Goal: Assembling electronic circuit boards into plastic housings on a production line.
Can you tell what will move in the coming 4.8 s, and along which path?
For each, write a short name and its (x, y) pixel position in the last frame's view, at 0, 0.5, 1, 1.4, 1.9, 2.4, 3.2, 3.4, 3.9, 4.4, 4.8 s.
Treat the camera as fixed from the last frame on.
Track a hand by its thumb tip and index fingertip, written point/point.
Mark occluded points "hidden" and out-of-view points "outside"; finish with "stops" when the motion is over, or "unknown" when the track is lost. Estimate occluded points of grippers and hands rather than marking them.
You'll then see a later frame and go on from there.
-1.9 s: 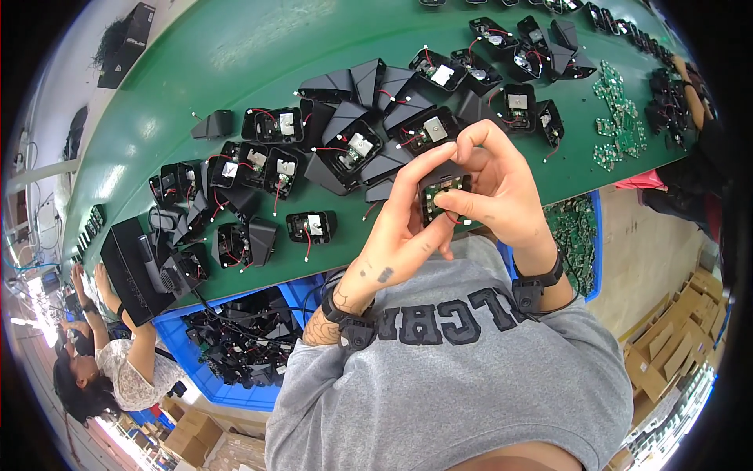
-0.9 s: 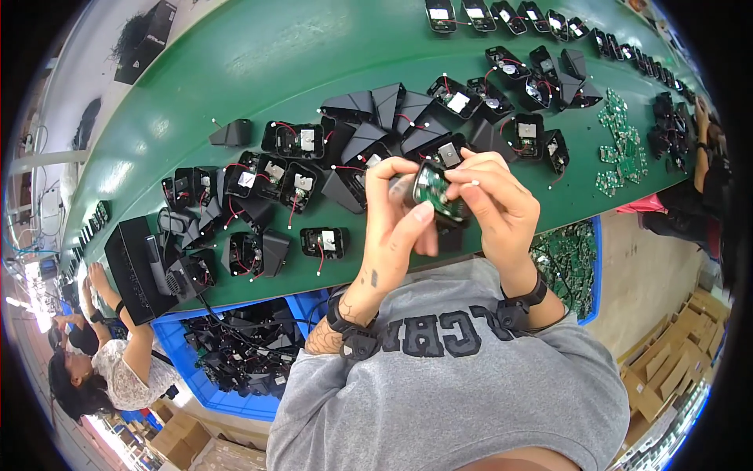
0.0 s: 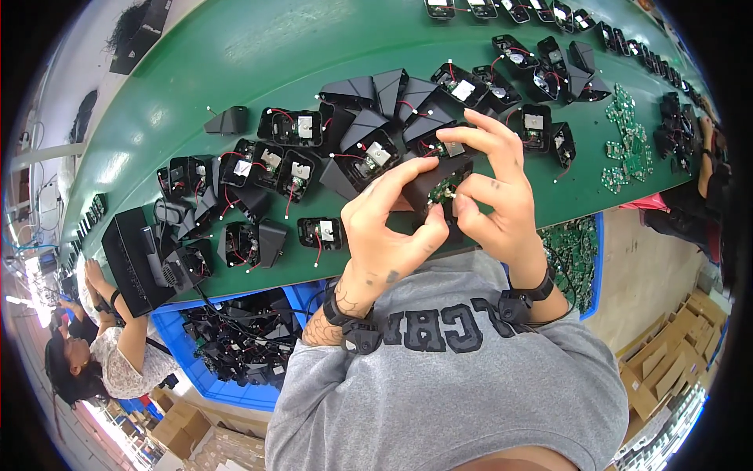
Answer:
black housing with green circuit board: (438, 188) (438, 189) (437, 192) (442, 177) (444, 199) (485, 144) (602, 42) outside (277, 28) stops
black plastic housing: (440, 7) (440, 7) (440, 7) (440, 7) (440, 7) (440, 7) (440, 7) (440, 7) (413, 1) outside (413, 181)
green circuit board: hidden hidden hidden hidden hidden hidden hidden hidden (597, 149) (600, 146) (511, 189)
left hand: (431, 206)/(426, 160) (435, 209)/(430, 161) (433, 212)/(432, 170) (433, 201)/(428, 158) (419, 189)/(431, 187) (420, 178)/(416, 120) (446, 42)/outside (335, 20)/(335, 1) outside outside (397, 172)/(393, 97)
right hand: (464, 203)/(466, 199) (461, 204)/(458, 205) (460, 201)/(456, 203) (470, 189)/(461, 171) (473, 202)/(469, 188) (444, 165)/(453, 149) (567, 162)/(569, 141) (620, 151)/(620, 146) (592, 154)/(603, 141) (611, 150)/(617, 132) (524, 162)/(501, 121)

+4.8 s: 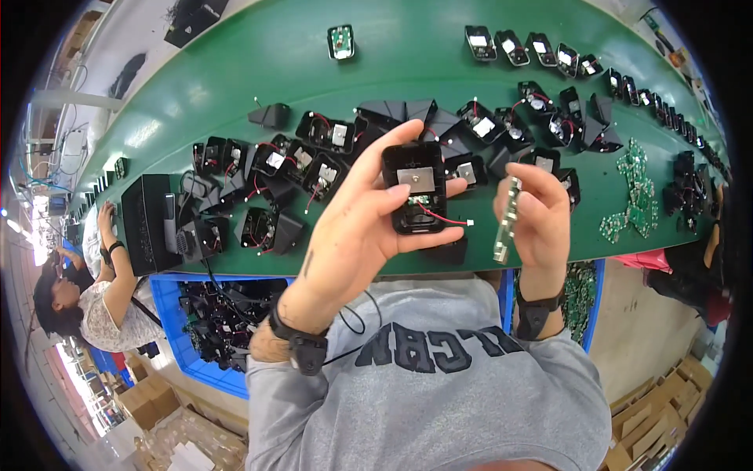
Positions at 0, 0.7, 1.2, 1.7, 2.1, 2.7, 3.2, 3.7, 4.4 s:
black plastic housing: (415, 186) (431, 207) (443, 220) (458, 221) (466, 222) (440, 183) (459, 209) (451, 210) (442, 201)
green circuit board: (507, 219) (453, 219) (440, 217) (457, 218) (466, 220) (441, 183) (459, 206) stops
left hand: (407, 183)/(416, 123) (429, 251)/(431, 150) (454, 243)/(435, 154) (455, 238)/(460, 169) (456, 232)/(477, 181) (457, 202)/(433, 140) (473, 233)/(461, 172) (443, 215)/(446, 174) (447, 221)/(438, 179)
right hand: (521, 196)/(508, 158) (469, 211)/(471, 186) (460, 206)/(458, 183) (455, 228)/(456, 170) (459, 226)/(461, 171) (459, 225)/(469, 201) (488, 199)/(477, 199) (469, 212)/(470, 205) (464, 222)/(470, 218)

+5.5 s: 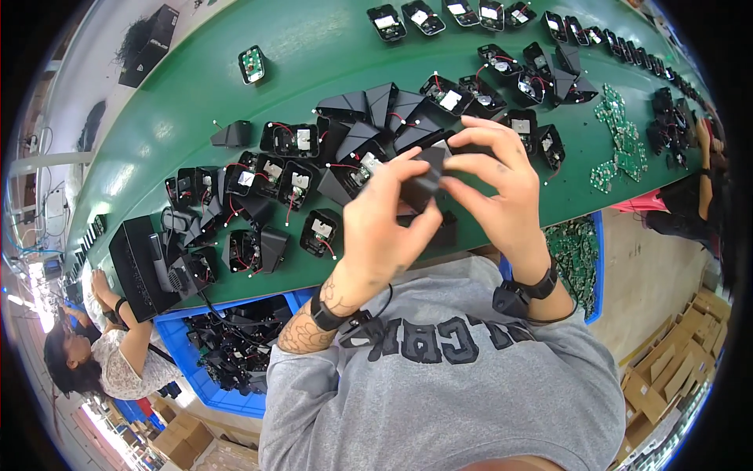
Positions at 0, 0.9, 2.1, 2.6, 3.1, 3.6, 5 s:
black plastic housing: (424, 179) (406, 188) (524, 198) (237, 55) (223, 76) stops
black plastic housing: (387, 22) (387, 22) (387, 22) (387, 22) (383, 25) (377, 16) (441, 163)
green circuit board: hidden (422, 187) hidden hidden (223, 75) stops
green circuit board: hidden hidden hidden (599, 174) (598, 170) (597, 170) (469, 205)
left hand: (429, 203)/(416, 165) (412, 199)/(407, 166) (437, 214)/(459, 163) (272, 58)/(274, 52) (366, 28)/(358, 24) (345, 46)/(346, 30) (446, 186)/(429, 124)
right hand: (457, 188)/(456, 175) (449, 204)/(448, 194) (480, 199)/(496, 179) (605, 180)/(604, 162) (600, 182)/(598, 162) (596, 172)/(597, 157) (483, 189)/(482, 168)

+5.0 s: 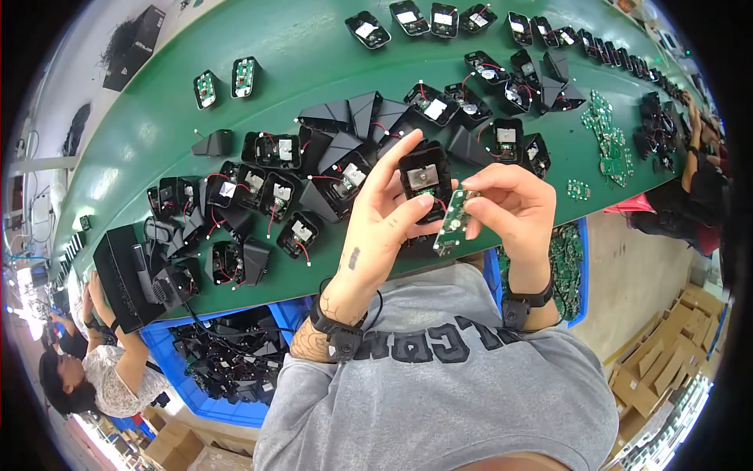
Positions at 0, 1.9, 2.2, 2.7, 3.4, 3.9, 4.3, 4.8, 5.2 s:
black plastic housing: (426, 183) (469, 271) (472, 270) (400, 203) (404, 187) (416, 178) (415, 173) (426, 153) (419, 164)
green circuit board: (454, 221) (440, 242) (438, 245) (377, 202) (384, 191) (394, 184) (397, 179) (437, 159) (431, 168)
left hand: (431, 201)/(413, 136) (438, 264)/(437, 187) (428, 263)/(418, 190) (383, 232)/(355, 163) (385, 214)/(349, 146) (393, 200)/(355, 135) (394, 198)/(369, 133) (424, 207)/(406, 123) (420, 205)/(403, 129)
right hand: (468, 204)/(468, 182) (444, 251)/(437, 196) (445, 255)/(437, 199) (387, 210)/(364, 163) (390, 189)/(372, 139) (398, 187)/(379, 134) (398, 183)/(382, 134) (432, 145)/(412, 119) (426, 151)/(411, 112)

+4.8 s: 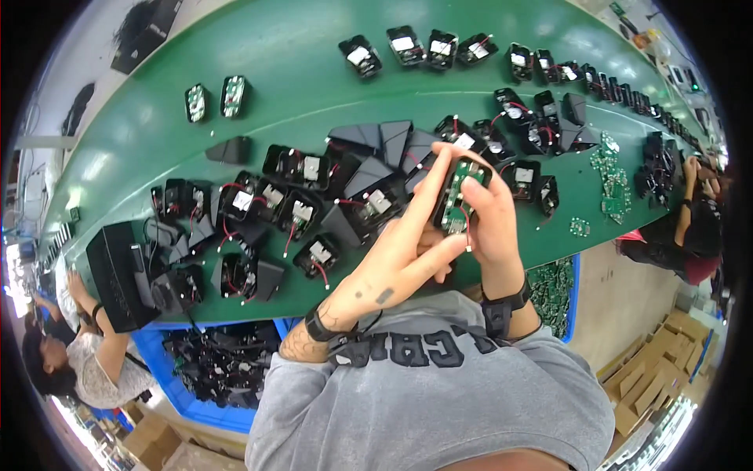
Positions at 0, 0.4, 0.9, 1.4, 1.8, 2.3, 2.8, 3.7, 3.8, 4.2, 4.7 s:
black plastic housing: (461, 195) (454, 206) (441, 198) (365, 220) (384, 227) (368, 221) (391, 216) (399, 239) (404, 244) (402, 242) (402, 229)
green circuit board: (462, 195) (455, 206) (441, 198) (372, 204) (392, 208) (373, 216) (403, 218) (398, 240) (403, 245) (401, 243) (402, 230)
left hand: (446, 240)/(436, 157) (442, 237)/(432, 163) (433, 229)/(428, 163) (393, 216)/(369, 147) (418, 209)/(400, 156) (391, 220)/(366, 181) (398, 230)/(375, 189) (383, 227)/(395, 214) (388, 231)/(404, 220) (389, 227)/(406, 222) (395, 218)/(401, 208)
right hand: (461, 183)/(439, 152) (456, 189)/(442, 148) (444, 193)/(433, 151) (438, 204)/(423, 165) (438, 203)/(432, 199) (423, 213)/(419, 209) (421, 226)/(425, 222) (435, 242)/(427, 233) (434, 249)/(425, 241) (445, 250)/(431, 244) (434, 229)/(436, 221)

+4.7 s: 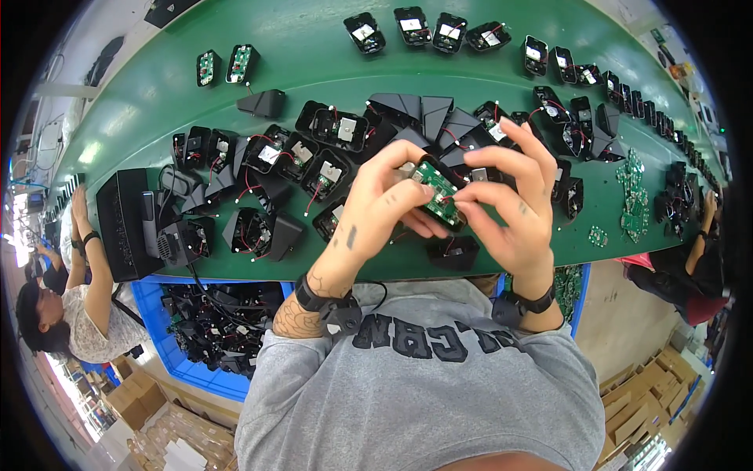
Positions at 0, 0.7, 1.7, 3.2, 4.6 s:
black plastic housing: (437, 193) (418, 173) (298, 41) (214, 70) (214, 70)
black plastic housing: (365, 33) (365, 33) (365, 33) (451, 182) (463, 199)
green circuit board: (437, 193) (431, 182) hidden (283, 45) (283, 45)
green circuit board: (598, 237) (598, 237) (590, 241) (468, 225) (466, 199)
left hand: (427, 185)/(433, 178) (428, 195)/(399, 148) (319, 33)/(314, 28) (448, 199)/(439, 144) (476, 225)/(446, 142)
right hand: (464, 202)/(468, 194) (441, 194)/(437, 173) (589, 243)/(599, 231) (486, 206)/(482, 188) (481, 185)/(486, 170)

